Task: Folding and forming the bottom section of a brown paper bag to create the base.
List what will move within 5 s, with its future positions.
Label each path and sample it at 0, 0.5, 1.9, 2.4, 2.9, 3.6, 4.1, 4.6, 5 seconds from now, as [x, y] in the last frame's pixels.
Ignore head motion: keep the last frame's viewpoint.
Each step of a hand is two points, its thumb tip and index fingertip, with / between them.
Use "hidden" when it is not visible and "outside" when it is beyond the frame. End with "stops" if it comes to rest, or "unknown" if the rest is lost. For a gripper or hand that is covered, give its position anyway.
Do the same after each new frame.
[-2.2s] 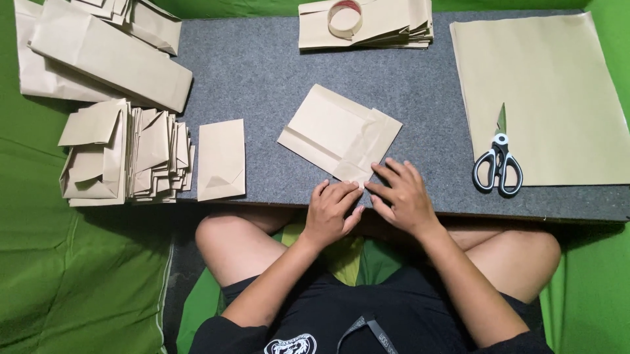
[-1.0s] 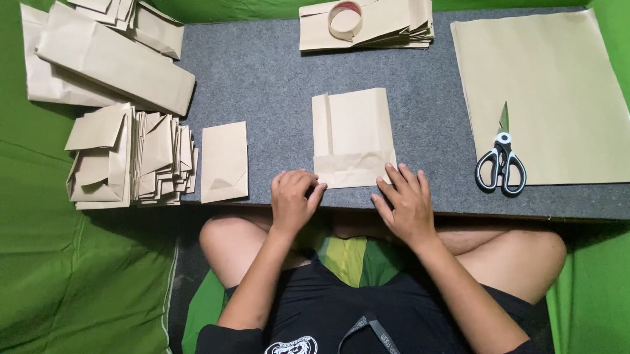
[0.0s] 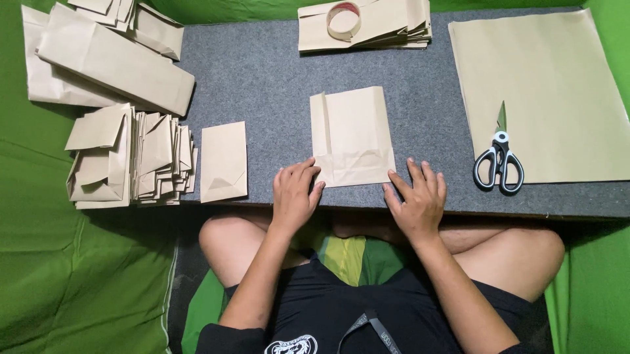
partly folded brown paper bag: [351, 137] [352, 137] [354, 136] [358, 135] [359, 134] [357, 138] [355, 129] [354, 117] [354, 119]
left hand: [325, 183]/[319, 170] [323, 183]/[317, 156] [338, 188]/[314, 160] [336, 183]/[317, 155] [333, 186]/[316, 156] [333, 189]/[326, 165] [335, 176]/[336, 155] [338, 162]/[338, 143] [338, 162]/[336, 142]
right hand: [386, 185]/[391, 175] [386, 184]/[391, 174] [389, 181]/[400, 161] [390, 179]/[397, 162] [399, 176]/[409, 160] [386, 189]/[386, 179] [370, 180]/[384, 149] [364, 165]/[389, 130] [358, 171]/[365, 156]

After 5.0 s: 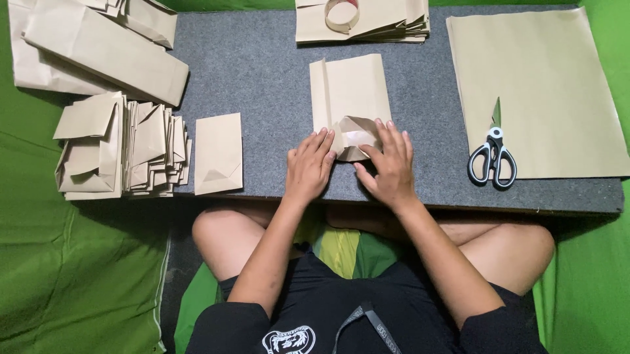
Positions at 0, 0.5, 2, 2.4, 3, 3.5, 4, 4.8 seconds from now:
left hand: [334, 153]/[333, 132] [334, 153]/[332, 131] [341, 160]/[340, 136] [342, 159]/[339, 135] [338, 156]/[337, 144] [337, 159]/[340, 143] [343, 161]/[340, 135] [352, 156]/[353, 124]
right hand: [355, 162]/[361, 147] [354, 177]/[357, 174] [365, 110]/[364, 102] [358, 177]/[361, 156] [368, 177]/[372, 158] [361, 166]/[369, 137] [354, 161]/[369, 135] [356, 164]/[361, 130]

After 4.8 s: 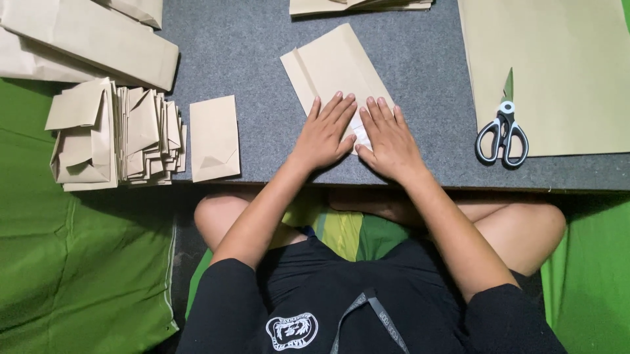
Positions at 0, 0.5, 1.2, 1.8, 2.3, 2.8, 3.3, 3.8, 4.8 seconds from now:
left hand: [354, 140]/[355, 106] [348, 137]/[356, 109] [361, 135]/[358, 108] [362, 137]/[360, 109] [373, 153]/[360, 109] [374, 163]/[364, 109] [374, 164]/[370, 114] [374, 151]/[370, 114] unknown
right hand: [358, 148]/[363, 111] [353, 164]/[364, 134] [359, 170]/[366, 147] [363, 165]/[365, 162] [383, 142]/[392, 125] [375, 148]/[394, 125] [375, 148]/[395, 126] [376, 147]/[393, 127] [369, 174]/[371, 162]

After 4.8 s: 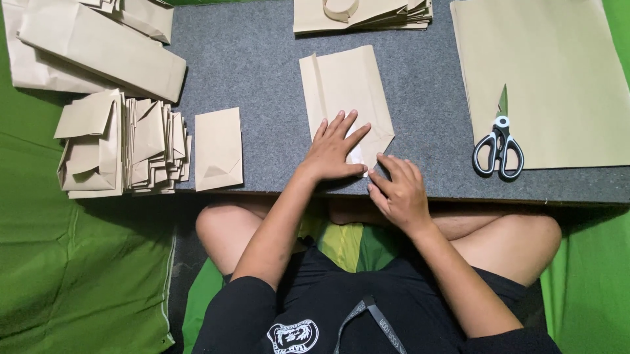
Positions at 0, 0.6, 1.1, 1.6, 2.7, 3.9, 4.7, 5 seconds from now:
right hand: [368, 185]/[370, 173] [370, 175]/[384, 146] [372, 166]/[385, 141] [376, 166]/[389, 136] [367, 134]/[362, 123] [396, 151]/[390, 138] [387, 146]/[383, 134] [397, 154]/[393, 140]

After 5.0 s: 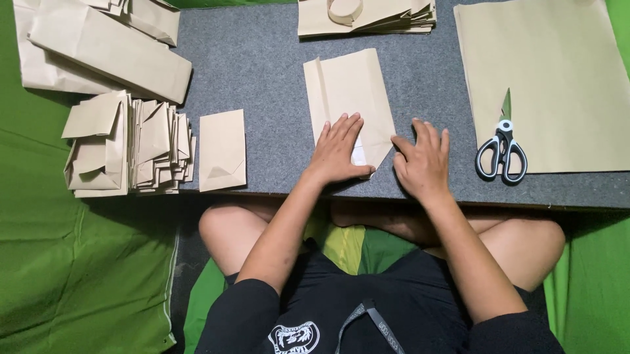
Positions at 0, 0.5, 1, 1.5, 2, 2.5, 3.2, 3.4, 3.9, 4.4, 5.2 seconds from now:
left hand: [371, 170]/[360, 122] [370, 171]/[359, 123] [368, 171]/[359, 123] [363, 153]/[360, 123] [363, 153]/[360, 124] [363, 154]/[360, 125] [364, 155]/[360, 126] [365, 155]/[360, 126] [377, 164]/[360, 125] stops
right hand: [400, 155]/[395, 141] [368, 142]/[366, 124] [369, 143]/[367, 126] [372, 140]/[373, 127] [392, 148]/[393, 142] [388, 147]/[394, 141] [389, 148]/[397, 146] [388, 148]/[396, 141] [380, 156]/[395, 143] stops

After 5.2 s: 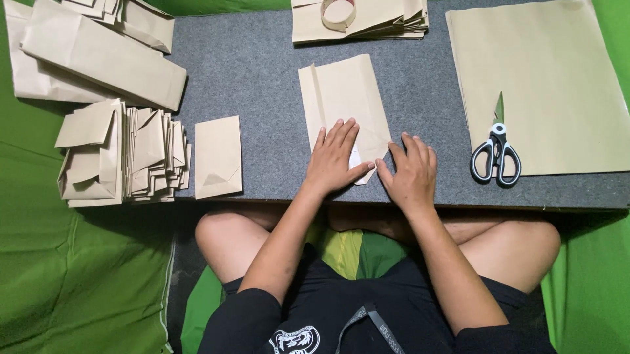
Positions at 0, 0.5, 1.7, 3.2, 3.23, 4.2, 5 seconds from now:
right hand: [377, 160]/[392, 146] [377, 160]/[391, 146] [378, 160]/[392, 147] [378, 162]/[384, 144] [378, 161]/[384, 143] [379, 150]/[379, 138] [380, 159]/[390, 146]

